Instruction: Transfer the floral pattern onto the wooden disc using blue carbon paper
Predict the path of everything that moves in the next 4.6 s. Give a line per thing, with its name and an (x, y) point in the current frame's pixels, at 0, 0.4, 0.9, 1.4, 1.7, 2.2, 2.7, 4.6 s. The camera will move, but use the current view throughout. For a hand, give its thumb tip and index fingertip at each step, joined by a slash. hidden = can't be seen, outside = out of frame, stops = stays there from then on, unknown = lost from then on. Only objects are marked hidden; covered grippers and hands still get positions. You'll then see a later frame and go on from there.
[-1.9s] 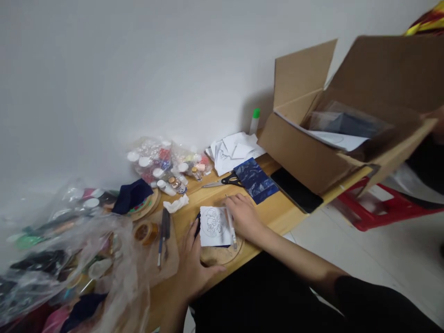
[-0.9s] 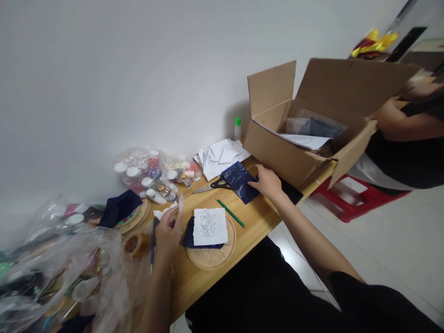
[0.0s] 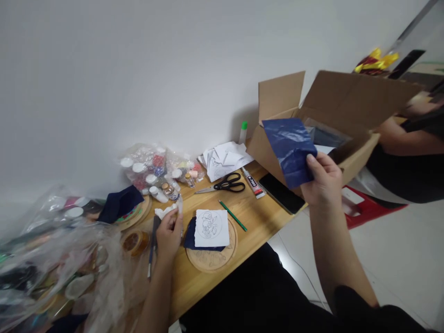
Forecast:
large creased blue carbon paper sheet: (290, 151) (304, 153) (279, 161) (262, 168) (257, 170) (255, 170) (253, 169) (239, 171)
right hand: (306, 156)/(304, 154) (319, 163)/(319, 159) (298, 168)/(297, 165) (279, 170)/(278, 168) (273, 170)/(274, 168) (270, 170)/(269, 168) (266, 168)/(267, 167) (246, 170)/(248, 170)

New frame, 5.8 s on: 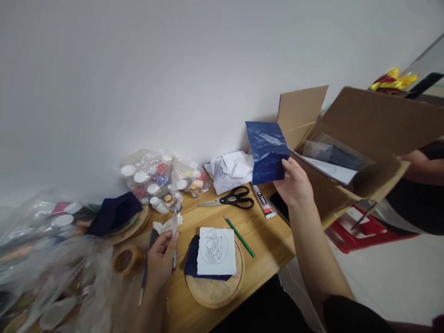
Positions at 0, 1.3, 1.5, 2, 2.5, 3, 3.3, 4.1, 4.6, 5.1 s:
white paper with floral pattern: (216, 252) (216, 252) (216, 252) (216, 252) (216, 252) (216, 252) (215, 254) (227, 234) (251, 228) (249, 230)
small blue carbon paper sheet: (196, 262) (196, 262) (196, 262) (196, 262) (197, 257) (195, 259) (194, 256) (194, 236) (209, 253) (210, 256)
large creased blue carbon paper sheet: (268, 151) (251, 187) (249, 189) (245, 190) stops
translucent white pen: (174, 240) (177, 237) (179, 238) (191, 247) (236, 235) (254, 234) (241, 241) (259, 228) (283, 227) (280, 227)
left hand: (180, 234)/(179, 235) (184, 232)/(181, 236) (186, 234)/(184, 237) (192, 249)/(194, 242) (191, 245)/(192, 237) (189, 247)/(191, 238) (193, 246)/(194, 237) (178, 240)/(179, 233) (192, 250)/(195, 241) (203, 266)/(198, 247)
right hand: (281, 161)/(279, 157) (258, 191)/(260, 186) (261, 197)/(262, 188) (195, 237)/(194, 234) (225, 235)/(225, 224) (237, 231)/(244, 221) (227, 239)/(233, 227) (243, 227)/(248, 215) (264, 225)/(271, 213) (262, 227)/(269, 216)

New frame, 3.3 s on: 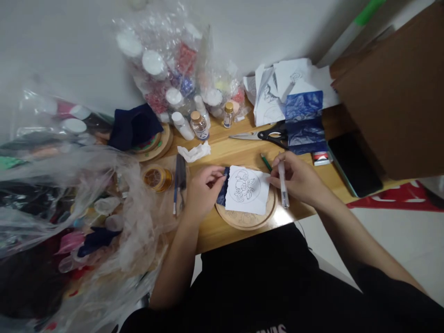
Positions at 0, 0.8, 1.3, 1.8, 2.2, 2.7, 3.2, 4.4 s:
white paper with floral pattern: (248, 190) (270, 173) (302, 172) (296, 174) (294, 177) (294, 177) (289, 178) (278, 182)
small blue carbon paper sheet: (224, 188) (227, 168) (243, 188) (243, 191) stops
translucent white pen: (283, 183) (319, 174) (358, 179) (347, 178) (344, 181) (344, 182) (338, 182) (328, 187)
left hand: (224, 178)/(225, 170) (209, 170)/(210, 162) (223, 182)/(227, 174) (235, 198)/(230, 180) (257, 226)/(247, 194) (242, 208)/(235, 187) (226, 201)/(220, 193) (230, 197)/(226, 181)
right hand: (264, 179)/(274, 168) (294, 169)/(305, 155) (323, 172)/(340, 159) (316, 174)/(331, 162) (313, 174)/(327, 164) (313, 174)/(326, 164) (310, 174)/(325, 164) (301, 179)/(315, 166)

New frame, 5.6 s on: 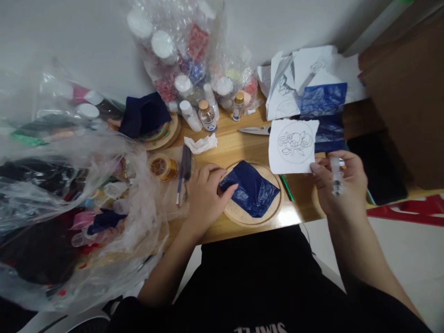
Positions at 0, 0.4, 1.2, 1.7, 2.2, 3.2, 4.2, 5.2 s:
small blue carbon paper sheet: (250, 189) (250, 189) (256, 195) (253, 191) (247, 190) (244, 190) (257, 196) (245, 189)
translucent white pen: (336, 176) (336, 174) (291, 195) (271, 187) (261, 184) (263, 211) (277, 212) (270, 207)
left hand: (233, 184)/(227, 173) (241, 208)/(224, 175) (241, 205)/(230, 166) (225, 166)/(229, 164) (230, 177)/(233, 169) (224, 180)/(224, 180) (249, 210)/(250, 207) (225, 181)/(230, 176)
right hand: (312, 164)/(334, 155) (322, 166)/(348, 157) (278, 193)/(280, 189) (262, 179)/(266, 170) (254, 176)/(257, 168) (253, 215)/(243, 195) (264, 214)/(262, 198) (255, 208)/(252, 189)

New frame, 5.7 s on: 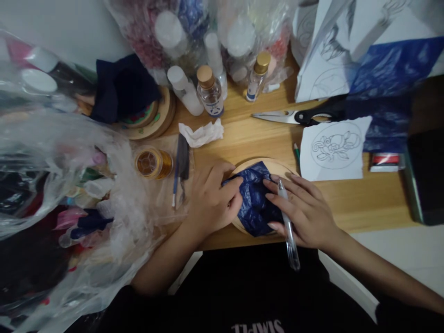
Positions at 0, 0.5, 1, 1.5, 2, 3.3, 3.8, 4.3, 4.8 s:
white paper with floral pattern: (334, 149) (334, 149) (366, 137) (300, 160) (349, 144) (326, 158) (325, 160) (339, 161) (332, 174)
translucent white pen: (288, 225) (409, 192) (428, 180) (364, 201) (410, 194) (377, 198) (376, 201) (405, 204) (414, 212)
left hand: (235, 187)/(242, 182) (239, 184)/(242, 181) (237, 183)/(243, 179) (239, 184)/(243, 178) (248, 203)/(250, 176) unknown
right hand: (267, 220)/(265, 199) (374, 173)/(408, 155) (369, 163)/(440, 146) (320, 184)/(351, 165) (360, 175)/(407, 157) (350, 180)/(390, 168) (347, 179)/(387, 170) (363, 183)/(403, 169) (357, 190)/(395, 170)

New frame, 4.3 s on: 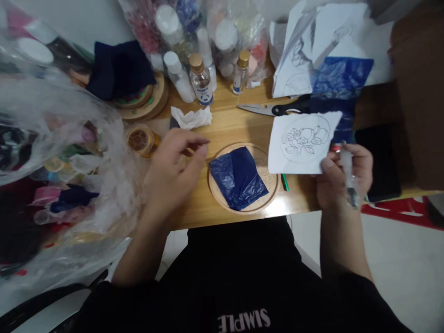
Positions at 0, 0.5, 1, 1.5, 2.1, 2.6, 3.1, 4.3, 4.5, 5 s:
white paper with floral pattern: (302, 142) (301, 154) (283, 159) (232, 166) (218, 153) (216, 149) (211, 140) (234, 167) (234, 168) (213, 137)
small blue carbon paper sheet: (237, 179) (237, 179) (237, 174) (244, 182) (244, 182) (244, 182) (237, 176) (242, 195) stops
translucent white pen: (348, 176) (352, 180) (340, 181) (275, 184) (297, 169) (306, 156) (268, 185) (267, 182) stops
left hand: (212, 152)/(214, 143) (216, 166)/(223, 158) (216, 165)/(224, 155) (198, 152)/(213, 147) (191, 143)/(192, 135) (188, 142)/(185, 133) (187, 141)/(182, 131) (219, 161)/(224, 142) (219, 162)/(226, 139) (201, 132)/(189, 123)
right hand: (320, 161)/(347, 150) (316, 167)/(341, 150) (302, 169)/(323, 151) (256, 175)/(268, 158) (288, 161)/(287, 151) (299, 147)/(295, 143) (258, 179)/(253, 172) (262, 180)/(256, 174) stops

